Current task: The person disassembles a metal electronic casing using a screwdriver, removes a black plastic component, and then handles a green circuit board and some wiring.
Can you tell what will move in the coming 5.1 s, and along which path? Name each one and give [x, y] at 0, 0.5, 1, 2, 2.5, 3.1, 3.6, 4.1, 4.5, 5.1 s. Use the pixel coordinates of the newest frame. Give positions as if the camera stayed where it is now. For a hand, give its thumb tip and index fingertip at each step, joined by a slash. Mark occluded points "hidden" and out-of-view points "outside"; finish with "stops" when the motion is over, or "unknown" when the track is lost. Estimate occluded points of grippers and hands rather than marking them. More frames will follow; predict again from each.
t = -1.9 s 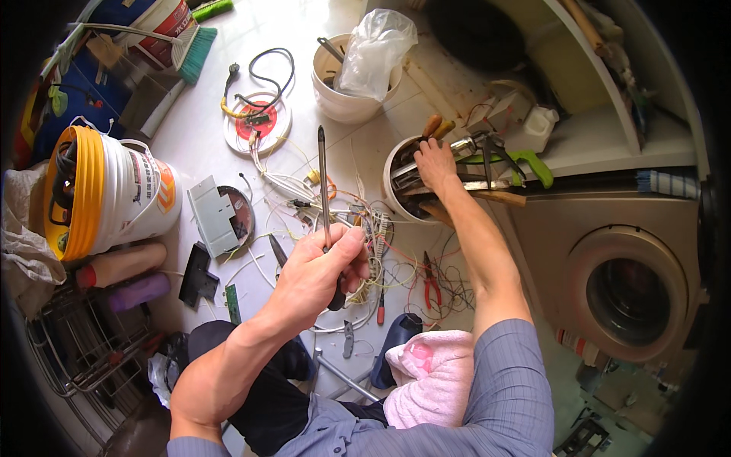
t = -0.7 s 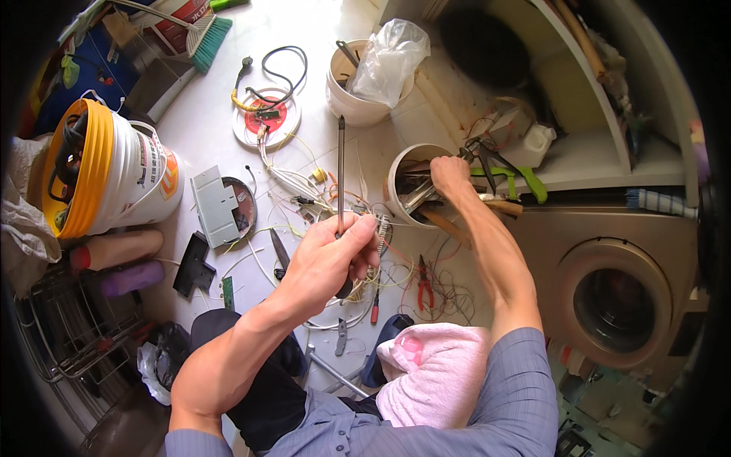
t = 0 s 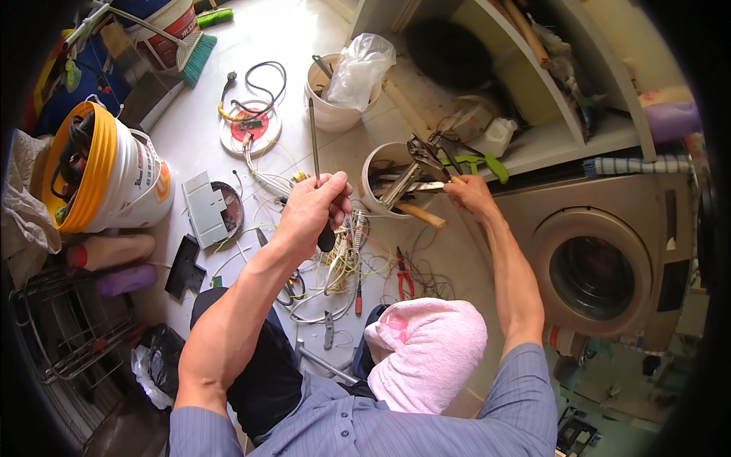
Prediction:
long black-handled screwdriver: [318, 177] [342, 156] [372, 164] [343, 149] [374, 169] [379, 181] [362, 178] [325, 161] [338, 173] [339, 188]
dark ring magnet: hidden [385, 164] [371, 183] [348, 169] [373, 193] [371, 216] [359, 208] [336, 183] [348, 198] [370, 207]
yellow-handled metal scraper: [443, 186] [418, 207] [412, 236] [385, 186] hidden hidden hidden [383, 188] stops
left hand: [344, 174]/[348, 192] [375, 185]/[354, 163] [383, 203]/[369, 162] [360, 194]/[346, 152] [380, 220]/[371, 171] [365, 247]/[380, 194] [362, 227]/[354, 190] [349, 207]/[334, 171] [355, 221]/[342, 178] [358, 186]/[357, 185]
right hand: [447, 186]/[452, 191] [432, 221]/[432, 226] [416, 261]/[421, 259] [409, 200]/[411, 198] [366, 201]/[386, 165] [395, 186]/[381, 196] [376, 197]/[381, 200] [397, 201]/[399, 197] [387, 185]/[378, 186] [371, 208]/[367, 209]

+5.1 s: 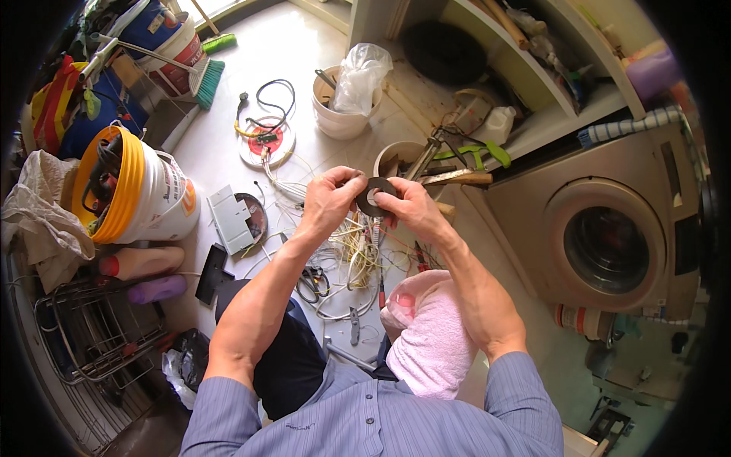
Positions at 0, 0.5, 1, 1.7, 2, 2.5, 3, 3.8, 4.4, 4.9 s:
long black-handled screwdriver: [346, 183] [366, 165] [369, 169] [213, 251] [217, 238] [212, 236] [213, 254] [253, 232] [252, 245] [249, 244]
dark ring magnet: [376, 197] [389, 262] [382, 211] [226, 243] [229, 235] [224, 233] [219, 239] [260, 225] [256, 232] [249, 230]
left hand: [363, 179]/[363, 179] [388, 172]/[383, 157] [387, 184]/[379, 194] [225, 241]/[224, 249] [229, 234]/[226, 239] [224, 232]/[222, 237] [214, 241]/[216, 241] [259, 224]/[261, 228] [249, 233]/[254, 233] [241, 234]/[249, 231]
right hand: [376, 197]/[374, 200] [393, 265]/[397, 258] [397, 194]/[392, 194] [408, 238]/[409, 228] stops

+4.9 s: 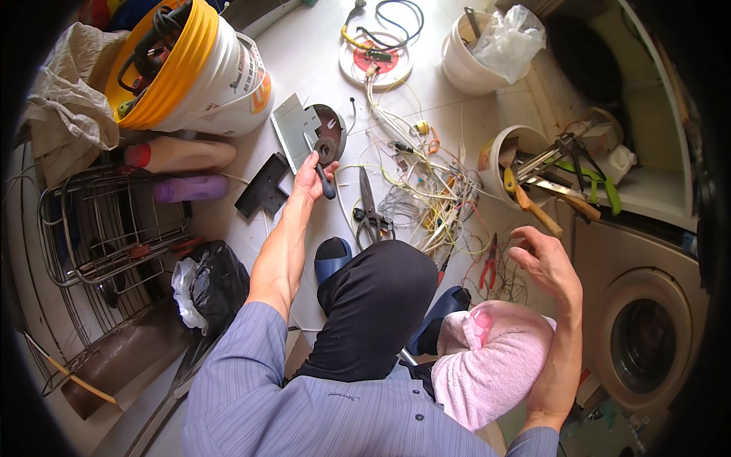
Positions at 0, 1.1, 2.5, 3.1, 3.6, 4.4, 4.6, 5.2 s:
long black-handled screwdriver: [318, 165] [309, 182] [303, 204] [317, 213] [422, 176] [494, 229] [477, 244] [446, 246]
dark ring magnet: [324, 150] [320, 168] [316, 207] [330, 213] [324, 215] stops
green and yellow circuit board: [293, 236] [293, 236] [293, 236] [293, 236] [293, 236] [297, 228] [295, 240] [313, 233]
left hand: [312, 150]/[323, 150] [307, 167]/[314, 169] [320, 208]/[315, 209] [325, 215]/[324, 220] [421, 208]/[454, 199] [294, 234]/[296, 236] [293, 237]/[301, 235] [309, 228]/[308, 230]
right hand: [514, 253]/[516, 239] [519, 247]/[518, 236] [536, 261]/[536, 252] [532, 259]/[533, 250] [445, 267]/[449, 224] [479, 260]/[475, 253] [468, 270]/[467, 261] [450, 279]/[453, 269]

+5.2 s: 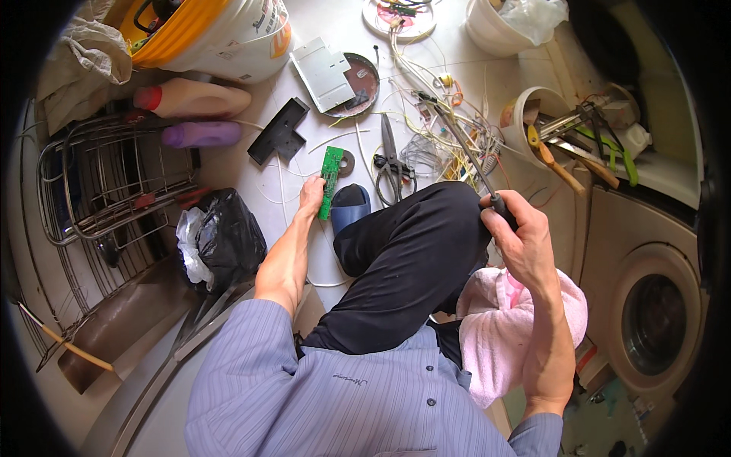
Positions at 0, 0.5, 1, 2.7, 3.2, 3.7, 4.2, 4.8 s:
long black-handled screwdriver: [482, 181] [476, 180] [471, 187] [467, 188] [522, 158] [583, 192] [579, 205] [579, 203]
green and yellow circuit board: [329, 183] [330, 171] [325, 171] [318, 145] [377, 83] [537, 136] [521, 163] [523, 164]
left hand: [324, 179]/[322, 182] [334, 182]/[321, 175] [332, 179]/[322, 175] [322, 137]/[322, 145] [359, 97]/[410, 52] [552, 124]/[559, 120] [520, 163]/[551, 145] [518, 142]/[541, 142]
right hand: [487, 215]/[488, 207] [483, 216]/[488, 203] [482, 218]/[488, 202] [482, 218]/[488, 202] [491, 186]/[483, 183] [560, 212]/[553, 213] [557, 228]/[553, 221] [563, 223]/[552, 214]

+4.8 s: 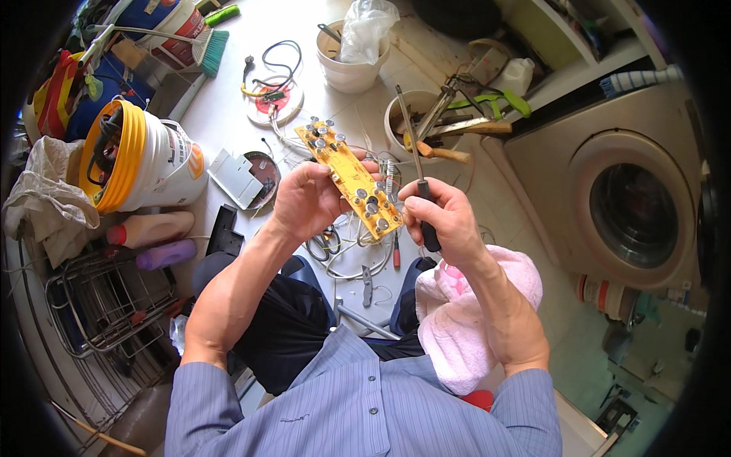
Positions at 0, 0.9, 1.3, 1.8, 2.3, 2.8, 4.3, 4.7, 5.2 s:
green and yellow circuit board: [349, 178] [381, 214] [385, 224] [383, 226] [383, 226] [382, 226] [386, 207] stops
left hand: [325, 168]/[362, 151] [357, 209]/[407, 201] [362, 216]/[409, 216] [361, 232]/[408, 215] [361, 237]/[409, 211] [365, 242]/[408, 211] [388, 225]/[403, 200] [376, 215]/[394, 200] [382, 215]/[402, 198]
right hand: [410, 200]/[402, 198] [405, 191]/[406, 193] [406, 193]/[403, 193] [409, 193]/[405, 195] [406, 191]/[404, 196] [404, 186]/[405, 194] [408, 176]/[400, 169] [411, 173]/[404, 171] [406, 173]/[399, 174]

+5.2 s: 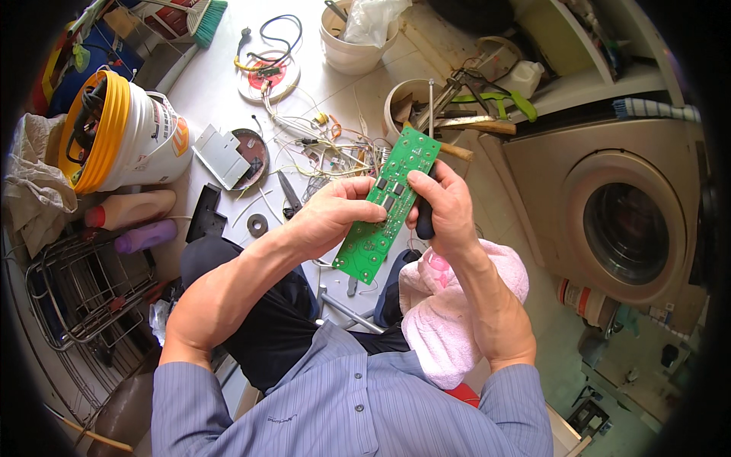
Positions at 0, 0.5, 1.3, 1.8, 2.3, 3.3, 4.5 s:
long black-handled screwdriver: [429, 162] [426, 163] [440, 147] [433, 151] [429, 158] [407, 173] [498, 186]
green and yellow circuit board: [386, 205] [384, 206] [400, 170] [114, 239] [190, 262] [220, 190] [273, 198]
left hand: [387, 214]/[408, 196] [383, 213]/[407, 198] [404, 209]/[385, 161] [222, 91]/[270, 71] [203, 231]/[219, 223] [219, 192]/[216, 191] [299, 255]/[292, 252]
right hand: [414, 170]/[405, 169] [409, 174]/[401, 172] [422, 156]/[418, 153] [421, 156]/[416, 149] [417, 168]/[412, 160] [397, 188]/[394, 182] [487, 193]/[479, 179]

